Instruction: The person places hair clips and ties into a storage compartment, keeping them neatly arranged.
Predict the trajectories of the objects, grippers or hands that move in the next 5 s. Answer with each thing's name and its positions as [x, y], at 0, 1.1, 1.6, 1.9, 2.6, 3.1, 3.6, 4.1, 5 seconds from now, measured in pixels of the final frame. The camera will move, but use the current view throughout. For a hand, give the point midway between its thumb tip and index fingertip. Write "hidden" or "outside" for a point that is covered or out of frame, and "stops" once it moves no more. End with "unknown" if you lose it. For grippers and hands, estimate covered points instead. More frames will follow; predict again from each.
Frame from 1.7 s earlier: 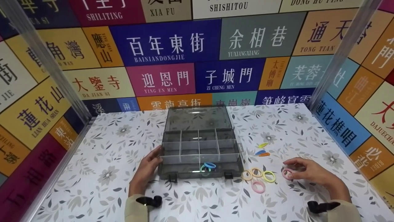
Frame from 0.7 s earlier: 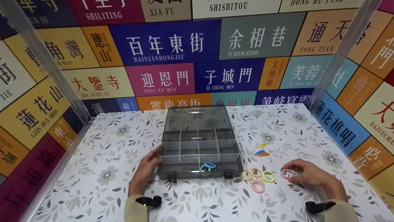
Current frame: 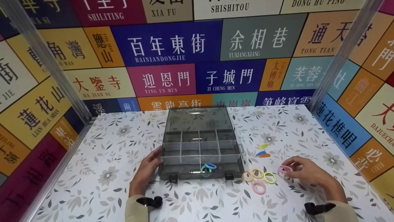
pink hair tie: [286, 170] [270, 159] [263, 156] [250, 155] [229, 158] [216, 159] [211, 163] [209, 164] [207, 170]
right hand: [286, 168] [272, 157] [264, 156] [252, 154] [231, 157] [219, 158] [213, 162] [211, 163] [219, 161]

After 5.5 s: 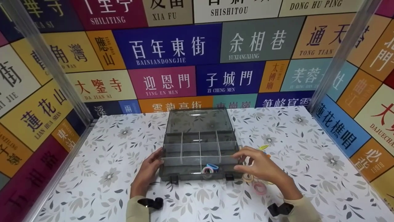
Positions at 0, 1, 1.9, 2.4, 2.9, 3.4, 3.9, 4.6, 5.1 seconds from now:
pale orange hair tie: [247, 178] [247, 178] [248, 177] [249, 176] [253, 170] [251, 165] [245, 163] [236, 163] [233, 163]
right hand: [237, 159] [252, 167] [251, 175] [251, 175] [256, 167] [255, 165] [249, 162] [240, 162] [236, 162]

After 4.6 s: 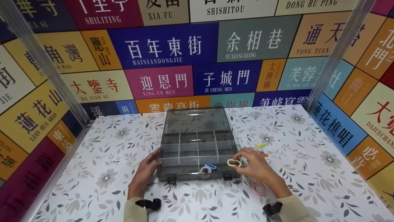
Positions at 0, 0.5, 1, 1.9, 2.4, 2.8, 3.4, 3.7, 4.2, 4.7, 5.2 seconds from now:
right hand: [238, 161] [234, 161] [233, 161] [236, 157] [248, 155] [255, 158] [260, 166] [260, 168] [261, 169] [260, 168] [261, 164]

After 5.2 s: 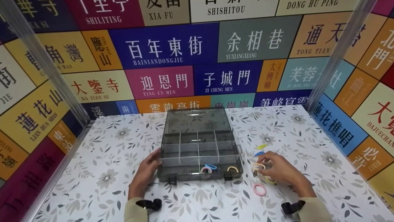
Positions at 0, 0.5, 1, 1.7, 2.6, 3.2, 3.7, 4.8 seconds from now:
pale orange hair tie: [258, 166] [254, 161] [244, 162] [236, 162] [234, 164] [232, 168] stops
right hand: [261, 164] [256, 160] [248, 161] [240, 161] [236, 162] [237, 160] [249, 154] [273, 162]

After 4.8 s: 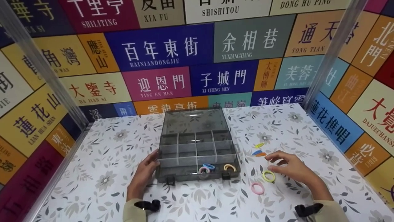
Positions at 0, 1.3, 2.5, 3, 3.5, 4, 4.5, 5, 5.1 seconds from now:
yellow hair tie: [268, 176] [268, 175] [267, 169] [263, 161] [257, 160] [245, 157] [234, 159] [231, 162] [231, 162]
right hand: [271, 160] [272, 172] [270, 167] [266, 159] [259, 158] [247, 156] [237, 158] [234, 161] [234, 162]

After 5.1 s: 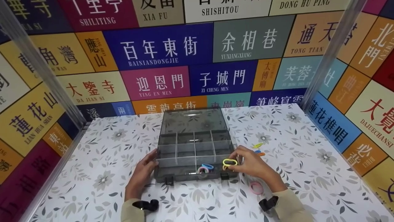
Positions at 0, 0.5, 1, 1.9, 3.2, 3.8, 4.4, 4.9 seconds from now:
pink hair tie: [257, 187] [257, 187] [257, 187] [257, 187] [256, 187] [254, 180] [246, 166] [236, 161]
right hand: [233, 162] [232, 162] [235, 159] [246, 162] [258, 185] [256, 178] [248, 165] [238, 160]

